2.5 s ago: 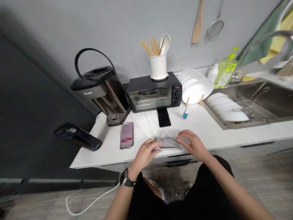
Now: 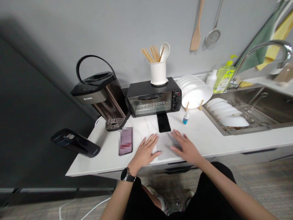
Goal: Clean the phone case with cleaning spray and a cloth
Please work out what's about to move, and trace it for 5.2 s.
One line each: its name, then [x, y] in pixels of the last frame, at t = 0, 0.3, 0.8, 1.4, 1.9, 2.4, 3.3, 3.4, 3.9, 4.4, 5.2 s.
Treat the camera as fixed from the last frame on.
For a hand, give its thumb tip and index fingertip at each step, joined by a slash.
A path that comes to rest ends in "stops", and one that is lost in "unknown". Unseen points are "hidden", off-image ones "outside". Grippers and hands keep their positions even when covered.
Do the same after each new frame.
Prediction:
small white and blue spray bottle: [186, 118] [188, 116] [184, 128] [182, 191] [195, 157] [188, 143] [184, 137] [185, 136] [178, 139] [174, 140] [177, 152]
left hand: [160, 152]/[159, 136] [162, 155]/[163, 140] [161, 143]/[162, 133] [174, 186]/[162, 187] [151, 139]/[149, 150] [151, 139]/[149, 150] [150, 139]/[149, 150] [150, 139]/[149, 150] [150, 139]/[149, 150] [150, 139]/[149, 150] [165, 148]/[159, 154]
right hand: [172, 146]/[171, 133] [182, 118]/[192, 111] [181, 128]/[180, 124] [179, 196]/[181, 191] [193, 153]/[185, 141] [180, 145]/[184, 145] [181, 139]/[179, 127] [180, 139]/[178, 128] [175, 141]/[167, 134] [173, 143]/[167, 140] [176, 156]/[166, 146]

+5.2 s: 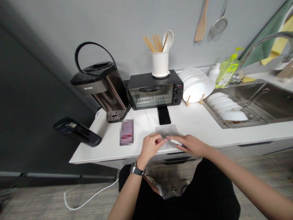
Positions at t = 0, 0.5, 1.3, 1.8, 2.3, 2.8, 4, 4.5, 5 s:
small white and blue spray bottle: [176, 142] [177, 146] [186, 110] stops
black smartphone: [164, 115] [164, 115] [164, 115] [164, 115] [163, 113] [170, 134] [185, 164] [184, 166] [156, 129]
gray phone case with black rim: hidden hidden hidden hidden hidden [170, 135] [184, 165] [185, 160] [189, 163]
left hand: [165, 138]/[159, 145] [179, 146]/[171, 145] [169, 148]/[170, 136] [168, 132]/[164, 121] [162, 122]/[157, 111] [164, 145]/[165, 127] [179, 179]/[171, 146] [180, 183]/[172, 148] [161, 141]/[152, 121]
right hand: [176, 146]/[167, 137] [176, 149]/[169, 143] [187, 122]/[186, 115] [174, 136]/[169, 128] [173, 138]/[167, 132] [180, 126]/[175, 121] [206, 159]/[187, 140] [196, 155]/[191, 151] [205, 155]/[202, 150]

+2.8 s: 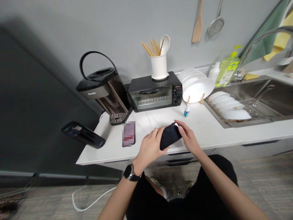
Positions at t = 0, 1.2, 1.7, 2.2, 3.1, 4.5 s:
black smartphone: [170, 136] [183, 164] [182, 166] [155, 131] [164, 116] [164, 116]
gray phone case with black rim: [170, 136] [183, 166] [184, 161] [190, 164] [182, 147] [176, 133]
left hand: [165, 146]/[165, 128] [179, 180]/[169, 147] [180, 184]/[171, 149] [161, 143]/[151, 124] [178, 156]/[174, 133] [166, 142]/[163, 126]
right hand: [179, 128]/[175, 123] [203, 159]/[185, 141] [194, 156]/[189, 151] [206, 155]/[203, 151] [194, 141]/[190, 137] [163, 146]/[161, 137]

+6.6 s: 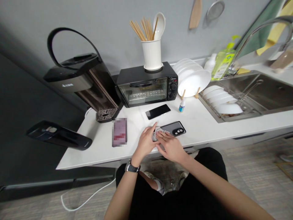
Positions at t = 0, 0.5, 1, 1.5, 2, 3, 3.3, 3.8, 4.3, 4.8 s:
gray cleaning cloth: [160, 133] [168, 129] [173, 128] [159, 136] [157, 134] [171, 129] [158, 135] [173, 127] [171, 129] [160, 140]
left hand: [159, 140]/[158, 123] [162, 140]/[159, 122] [163, 143]/[159, 123] [159, 144]/[157, 125] [159, 143]/[158, 125] [163, 142]/[160, 123] [160, 141]/[162, 124] [165, 143]/[162, 124] [165, 142]/[162, 123] [160, 141]/[161, 123]
right hand: [157, 145]/[154, 136] [162, 138]/[166, 128] [178, 136]/[176, 127] [160, 149]/[159, 139] [152, 147]/[155, 135] [171, 139]/[171, 132] [152, 145]/[155, 138] [169, 136]/[172, 129] [168, 141]/[171, 133] [154, 153]/[156, 142]

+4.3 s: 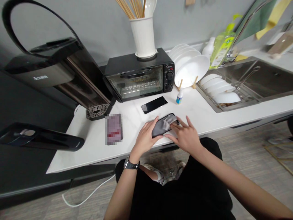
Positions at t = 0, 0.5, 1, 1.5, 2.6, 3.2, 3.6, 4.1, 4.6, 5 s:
gray cleaning cloth: [169, 123] [157, 134] [156, 131] [169, 121] [170, 120] [170, 121] [159, 132] [157, 134] [168, 122] [159, 131]
left hand: [163, 136]/[159, 117] [158, 136]/[158, 117] [156, 135]/[158, 117] [162, 136]/[159, 117] [163, 137]/[159, 117] [163, 137]/[159, 117] [160, 137]/[158, 117] [160, 135]/[159, 117] [164, 136]/[159, 117] [162, 136]/[159, 118]
right hand: [166, 135]/[169, 126] [152, 149]/[154, 137] [146, 149]/[152, 136] [161, 134]/[166, 122] [173, 131]/[173, 121] [173, 132]/[173, 120] [158, 150]/[156, 137] [152, 149]/[152, 137] [171, 127]/[171, 119] [159, 142]/[157, 130]

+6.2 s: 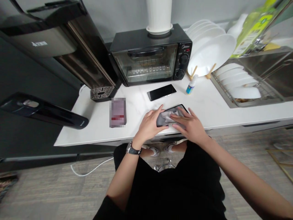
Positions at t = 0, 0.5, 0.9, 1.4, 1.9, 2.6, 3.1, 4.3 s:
gray cleaning cloth: [171, 116] [167, 120] [161, 120] [163, 119] [171, 116] [160, 120] [159, 120] [169, 118]
left hand: [168, 127]/[165, 104] [165, 126]/[164, 106] [162, 125]/[164, 106] [163, 125]/[165, 106] [166, 125]/[165, 105] [160, 124]/[162, 105] [161, 124]/[162, 104] [164, 126]/[163, 103]
right hand: [174, 125]/[171, 117] [164, 133]/[163, 121] [152, 136]/[155, 121] [156, 131]/[160, 117] [163, 124]/[168, 112] [151, 137]/[153, 123] [151, 137]/[154, 121] [167, 130]/[167, 116]

